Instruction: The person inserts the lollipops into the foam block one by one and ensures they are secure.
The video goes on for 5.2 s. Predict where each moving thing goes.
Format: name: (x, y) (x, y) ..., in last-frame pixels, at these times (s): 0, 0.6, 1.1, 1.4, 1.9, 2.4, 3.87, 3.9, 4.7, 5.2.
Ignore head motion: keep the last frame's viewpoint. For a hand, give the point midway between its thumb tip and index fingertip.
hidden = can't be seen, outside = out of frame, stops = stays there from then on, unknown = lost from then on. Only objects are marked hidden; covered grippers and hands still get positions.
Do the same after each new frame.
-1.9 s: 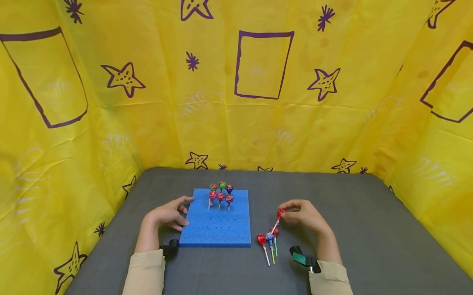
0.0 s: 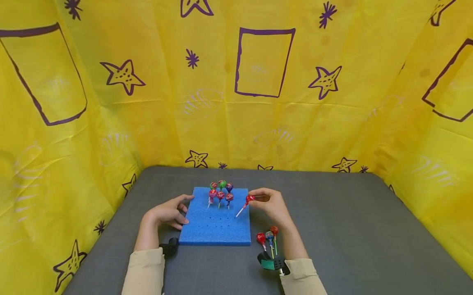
red lollipop with white stick: (246, 203) (239, 201) (230, 202) (226, 205) (221, 207) (219, 209) (211, 210) stops
right hand: (246, 200) (238, 199) (228, 201) (224, 203) (218, 205) (215, 208) (209, 207) (209, 207) (212, 206) (225, 204)

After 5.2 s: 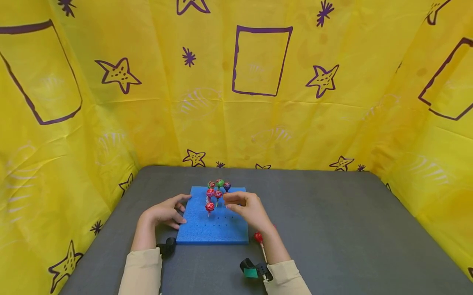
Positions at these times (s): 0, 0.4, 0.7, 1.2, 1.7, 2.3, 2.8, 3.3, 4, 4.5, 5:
red lollipop with green stick: (272, 232) (272, 232) (272, 232) (272, 232) (272, 232) (272, 232) (273, 233) (273, 232) (277, 230) (276, 221) (275, 212)
right hand: (222, 203) (244, 200) (257, 205) (270, 217) (269, 225) (268, 229) (267, 230) (268, 230) (272, 227) (273, 218) (272, 208)

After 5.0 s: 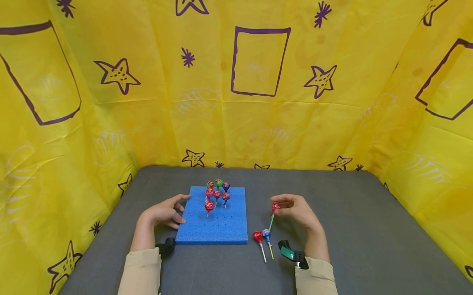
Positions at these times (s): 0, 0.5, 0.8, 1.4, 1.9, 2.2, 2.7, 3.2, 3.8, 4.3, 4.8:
red lollipop with green stick: (274, 211) (267, 208) (263, 206) (254, 201) (244, 199) (237, 200) (230, 203) (225, 205) (224, 207) (222, 208) (220, 209)
right hand: (271, 208) (265, 205) (261, 202) (251, 198) (242, 196) (235, 197) (227, 200) (221, 203) (220, 205) (218, 205) (215, 208)

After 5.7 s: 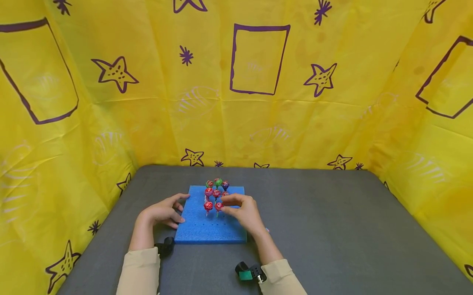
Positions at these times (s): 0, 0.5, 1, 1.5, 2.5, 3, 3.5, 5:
blue lollipop with yellow stick: (266, 235) (266, 235) (266, 235) (266, 235) (266, 237) (266, 237) (267, 237) (262, 208)
right hand: (217, 206) (230, 202) (247, 206) (258, 215) (261, 232) (262, 234) (262, 235) (260, 205)

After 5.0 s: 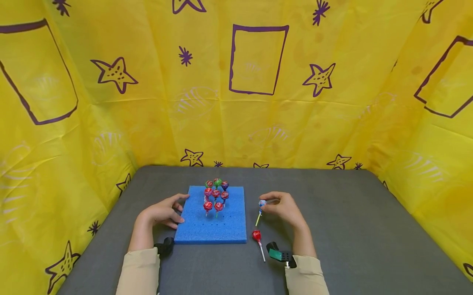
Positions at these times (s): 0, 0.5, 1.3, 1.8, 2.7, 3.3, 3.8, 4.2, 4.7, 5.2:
blue lollipop with yellow stick: (261, 208) (252, 204) (243, 201) (234, 204) (229, 205) (228, 205) stops
right hand: (259, 205) (250, 201) (240, 198) (230, 201) (227, 202) (223, 203) (221, 205) (220, 206) (220, 207) (225, 204)

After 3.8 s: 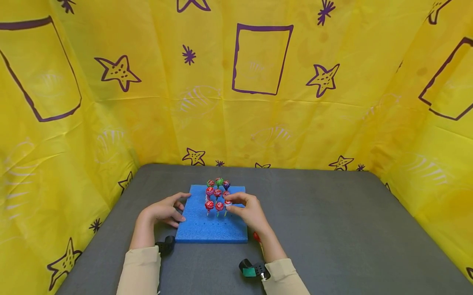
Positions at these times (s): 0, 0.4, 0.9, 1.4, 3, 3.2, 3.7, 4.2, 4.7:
right hand: (223, 204) (222, 205) (221, 206) (226, 204) (253, 227) (253, 230) (254, 235) stops

